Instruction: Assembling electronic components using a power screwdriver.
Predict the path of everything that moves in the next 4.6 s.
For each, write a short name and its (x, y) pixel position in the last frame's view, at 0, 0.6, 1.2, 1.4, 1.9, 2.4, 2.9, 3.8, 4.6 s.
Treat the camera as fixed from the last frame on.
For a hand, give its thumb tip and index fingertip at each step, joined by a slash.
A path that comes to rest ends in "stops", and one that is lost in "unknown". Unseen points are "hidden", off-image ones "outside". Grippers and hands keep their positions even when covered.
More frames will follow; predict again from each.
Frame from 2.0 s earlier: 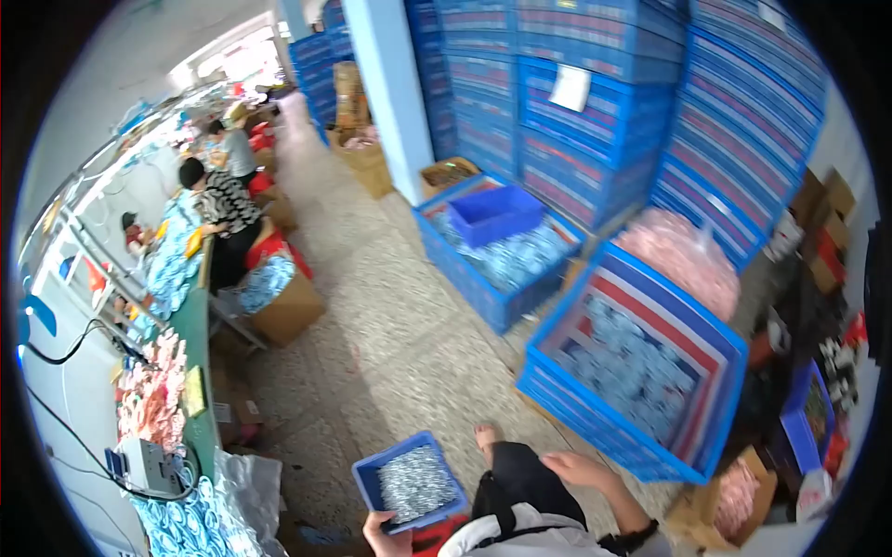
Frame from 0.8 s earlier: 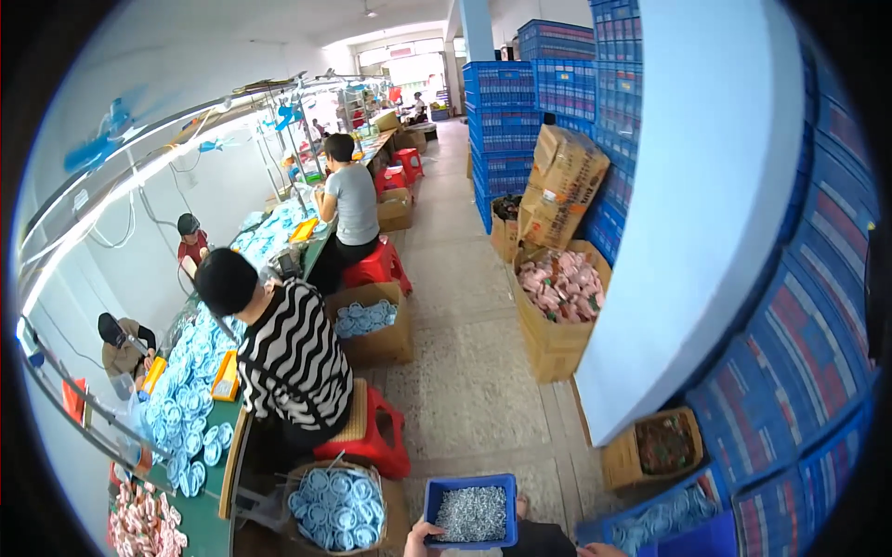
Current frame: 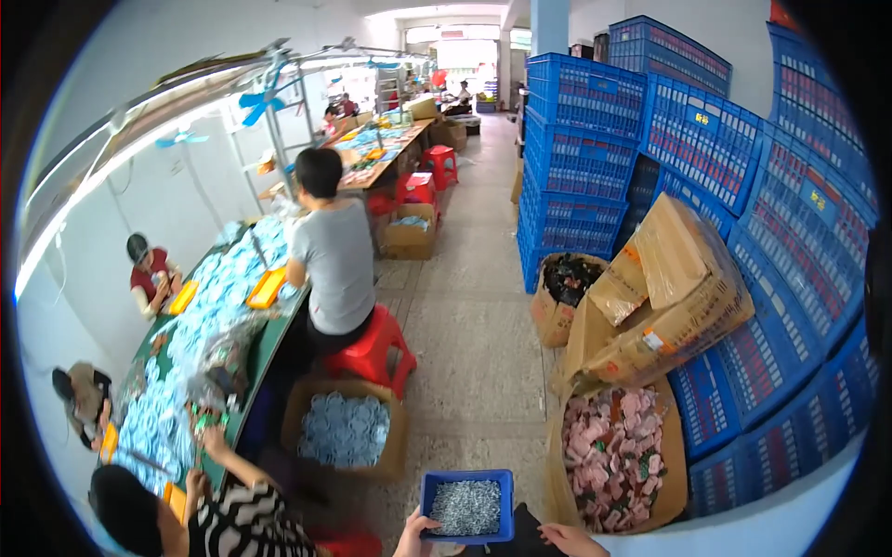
small blue bin of screws: (467, 507) (474, 267) (474, 173) (474, 163) (465, 137) (466, 132) (426, 116) (375, 140) (373, 137)
left hand: (426, 518)/(429, 498) (446, 301)/(447, 302) (461, 192)/(463, 194) (464, 180)/(465, 182) (451, 145)/(454, 153) (441, 135)/(443, 139) (429, 137)/(428, 142) (417, 136)/(417, 142) (411, 136)/(411, 141)
right hand: (544, 530)/(539, 528) (494, 282)/(489, 290) (491, 196)/(484, 201) (487, 183)/(482, 187) (476, 156)/(474, 162) (478, 140)/(477, 146) (433, 126)/(431, 131) (377, 149)/(372, 152) (377, 147)/(370, 148)

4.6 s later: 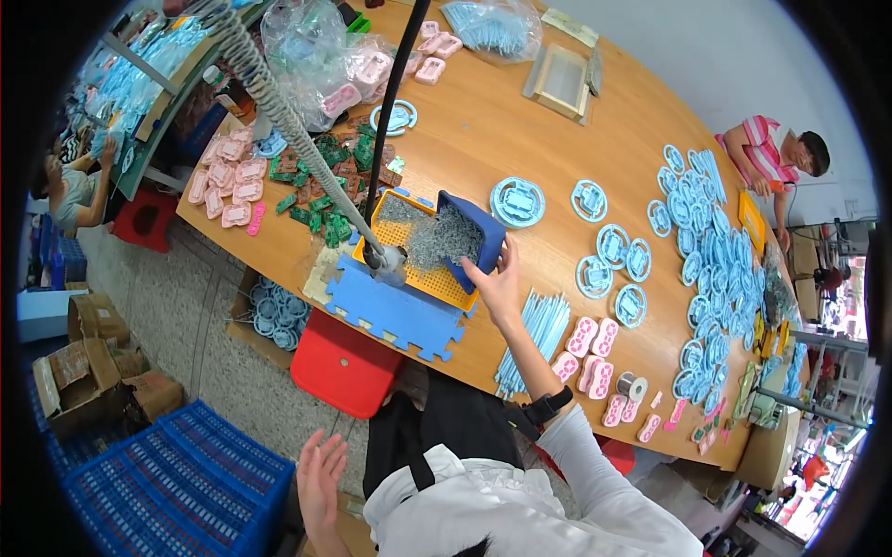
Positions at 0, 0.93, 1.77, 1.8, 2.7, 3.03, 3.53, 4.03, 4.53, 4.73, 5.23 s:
small blue bin of screws: (467, 240) (457, 117) (404, 128) (404, 128) hidden hidden hidden hidden hidden hidden hidden
left hand: (312, 449)/(319, 431) (311, 468)/(314, 450) (301, 484)/(311, 468) (297, 486)/(308, 471) (179, 485)/(186, 475) (129, 434)/(134, 425) (79, 361)/(82, 356) (64, 325)/(65, 322) (62, 290)/(64, 287) (61, 283)/(63, 280) (58, 282)/(60, 281)
right hand: (464, 260)/(496, 229) (473, 124)/(464, 127) (485, 330)/(468, 320) (480, 359)/(463, 350) (256, 381)/(264, 380) (135, 329)/(139, 323) (122, 297)/(125, 301) (105, 248)/(110, 245) (98, 230)/(102, 227) (107, 225)/(110, 223) (70, 200)/(71, 201)

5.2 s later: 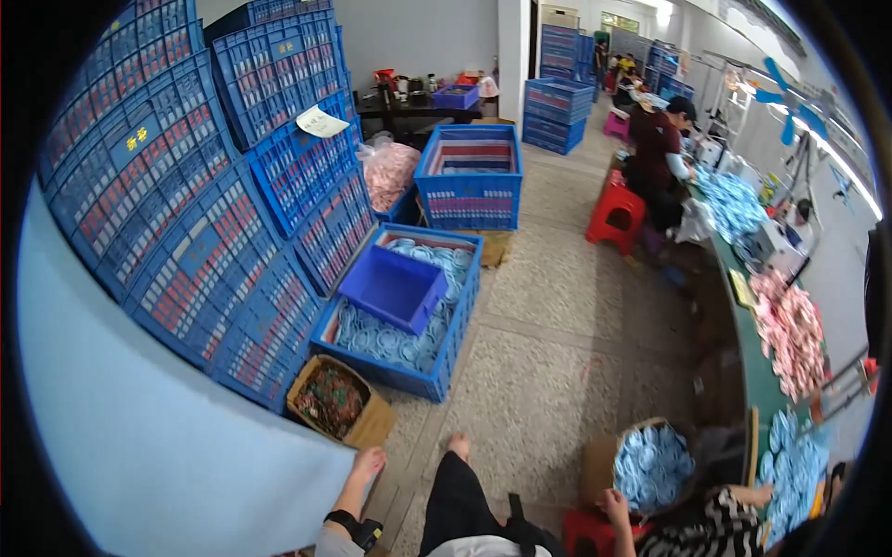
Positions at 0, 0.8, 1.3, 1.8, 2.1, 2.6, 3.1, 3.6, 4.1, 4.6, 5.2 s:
large purple-blue plastic tub: (394, 287) (401, 281) (401, 235) (459, 153) (467, 112) (479, 118) (479, 135) (472, 154) stops
left hand: (374, 446)/(378, 448) (402, 335)/(397, 348) (390, 275)/(383, 278) (454, 206)/(437, 209) (471, 150)/(452, 160) (483, 149)/(475, 150) (497, 171)/(480, 169) (509, 177)/(494, 177) stops
right hand: (605, 495)/(600, 497) (607, 347)/(609, 353) unknown

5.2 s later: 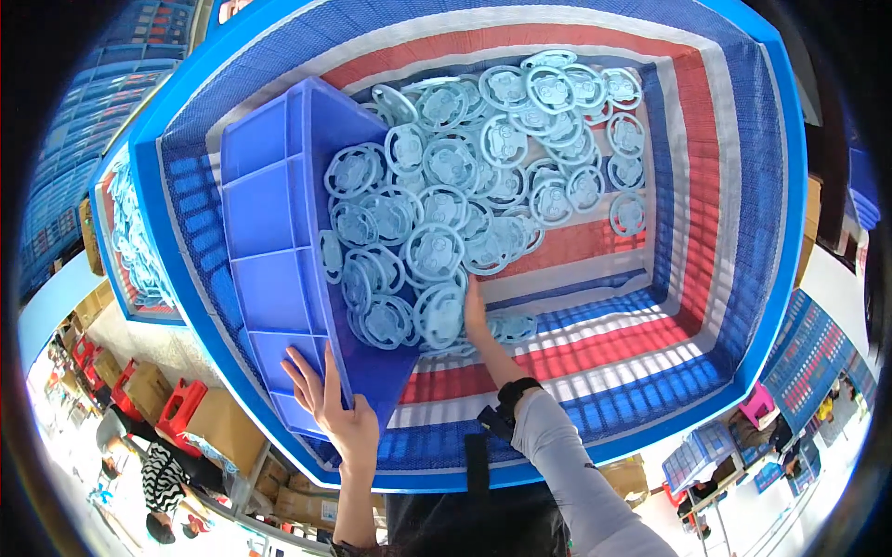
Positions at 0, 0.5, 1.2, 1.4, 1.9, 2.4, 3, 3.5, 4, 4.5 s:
large purple-blue plastic tub: (316, 262) (367, 269) (354, 282) (355, 245) (368, 237) (360, 246) (373, 232) (399, 270) (377, 271) (362, 276)
bunch of light blue plastic rings: (418, 244) (398, 240) (387, 236) (388, 205) (441, 180) (404, 203) (459, 198) (461, 245) (417, 237) (406, 241)
left hand: (351, 401)/(328, 344) (349, 406)/(314, 357) (365, 429)/(327, 384) (383, 395)/(335, 348) (405, 369)/(353, 320) (379, 385)/(332, 341) (408, 369)/(367, 312) (371, 418)/(323, 368) (365, 427)/(324, 394) (360, 427)/(321, 397)
right hand: (473, 277)/(468, 271) (343, 322)/(361, 295) (627, 159)/(644, 155) (602, 126)/(620, 120) (468, 161)/(470, 151) (522, 179)/(525, 164) (471, 209)/(482, 196) (384, 313)/(374, 280) (579, 88)/(613, 86) (464, 112)/(497, 79)

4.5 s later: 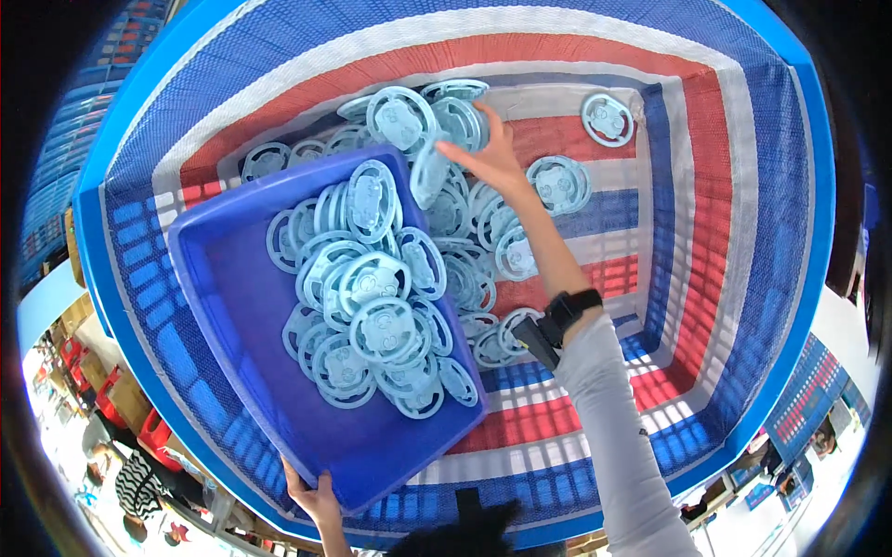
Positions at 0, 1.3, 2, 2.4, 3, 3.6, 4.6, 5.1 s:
large purple-blue plastic tub: (329, 320) (346, 343) (356, 334) (324, 477) (130, 525) (82, 457) (52, 390) (49, 381)
bunch of light blue plastic rings: (369, 292) (378, 313) (379, 315) (370, 474) (132, 526) (84, 460) (53, 391) (49, 381)
left hand: (324, 476)/(284, 445) (338, 491)/(297, 452) (328, 476)/(310, 439) outside/(305, 540) outside/(194, 543) (127, 499)/(122, 489) (68, 415)/(69, 410) (61, 399)/(62, 395)
right hand: (441, 141)/(483, 100) (555, 157)/(562, 138) (503, 330)/(500, 315) outside/(567, 540) outside (71, 456)/(66, 452) (42, 373)/(40, 371) (40, 367)/(39, 365)

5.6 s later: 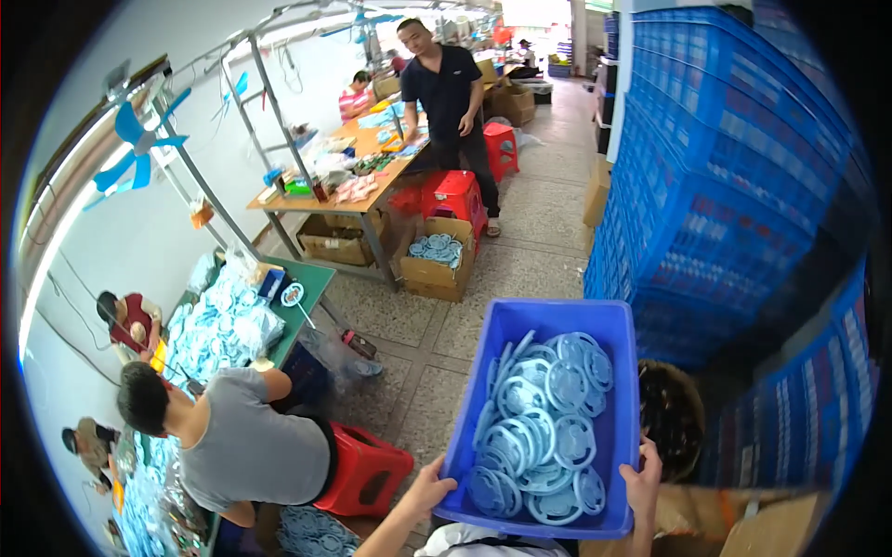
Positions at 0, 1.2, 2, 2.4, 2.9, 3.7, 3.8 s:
large purple-blue plastic tub: (544, 418) (562, 147) (580, 115) (542, 98) (492, 81) (416, 88) (414, 88)
bunch of light blue plastic rings: (541, 427) (561, 150) (579, 117) (542, 99) (493, 82) (417, 88) (415, 89)
left hand: (457, 485)/(458, 454) (526, 167)/(525, 163) (555, 123)/(556, 123) (532, 109)/(526, 109) (491, 93)/(482, 93) (430, 96)/(420, 100) (429, 98)/(420, 102)
right hand: (624, 469)/(628, 454) (599, 157)/(599, 154) (603, 123)/(604, 121) (567, 99)/(567, 98) (513, 78)/(509, 76) (425, 78)/(418, 78) (422, 77)/(416, 78)

